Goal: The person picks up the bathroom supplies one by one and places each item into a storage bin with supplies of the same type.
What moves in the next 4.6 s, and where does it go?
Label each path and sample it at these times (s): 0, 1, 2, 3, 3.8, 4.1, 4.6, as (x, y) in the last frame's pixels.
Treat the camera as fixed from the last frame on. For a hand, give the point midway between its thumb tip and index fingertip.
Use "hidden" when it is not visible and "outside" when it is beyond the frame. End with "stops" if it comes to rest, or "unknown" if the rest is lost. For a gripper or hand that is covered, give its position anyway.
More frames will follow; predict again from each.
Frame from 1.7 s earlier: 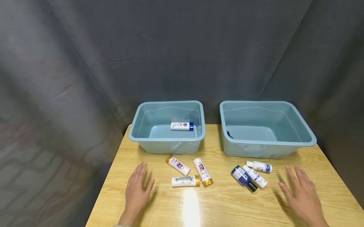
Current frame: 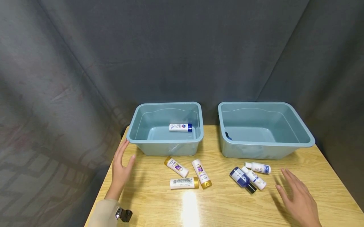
left hand: (131, 150) (133, 136) stops
right hand: (285, 178) (283, 178) (249, 179) (215, 183) (196, 185) (191, 186) (185, 186)

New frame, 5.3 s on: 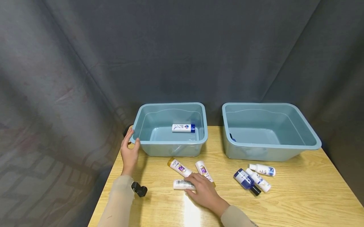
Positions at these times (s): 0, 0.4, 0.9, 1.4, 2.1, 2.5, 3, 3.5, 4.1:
white bottle with gold cap: (187, 185) (186, 185) (186, 186) (187, 187) (186, 186) (186, 185) (186, 182) (184, 178) (184, 170)
right hand: (186, 188) (186, 188) (187, 188) (187, 189) (187, 189) (187, 188) (186, 185) (185, 180) (185, 172)

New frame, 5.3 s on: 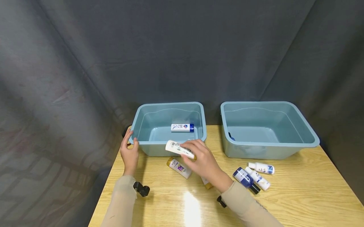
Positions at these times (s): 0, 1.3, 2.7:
white bottle with gold cap: (181, 151) (185, 139) (184, 132)
right hand: (183, 152) (187, 139) (186, 132)

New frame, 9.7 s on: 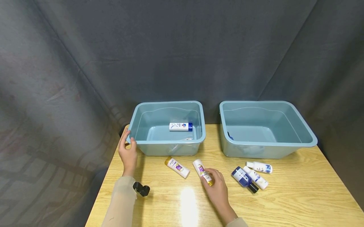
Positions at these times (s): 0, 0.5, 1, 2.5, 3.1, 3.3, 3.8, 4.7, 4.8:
white bottle with gold cap and purple label: (203, 173) (203, 173) (202, 173) (204, 171) (206, 171) (206, 170) (207, 169) (206, 163) (206, 162)
right hand: (205, 176) (206, 177) (205, 176) (208, 175) (210, 172) (210, 172) (210, 171) (209, 169) (210, 168)

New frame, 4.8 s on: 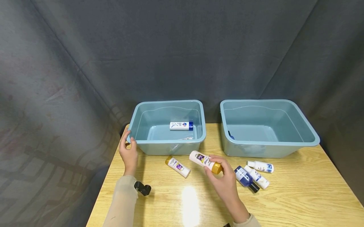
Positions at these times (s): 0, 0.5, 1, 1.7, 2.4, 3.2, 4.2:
white bottle with gold cap and purple label: (205, 162) (205, 155) (204, 146) (200, 138) (193, 132) (189, 132) (188, 132)
right hand: (210, 168) (210, 160) (210, 150) (204, 140) (195, 133) (190, 133) (187, 129)

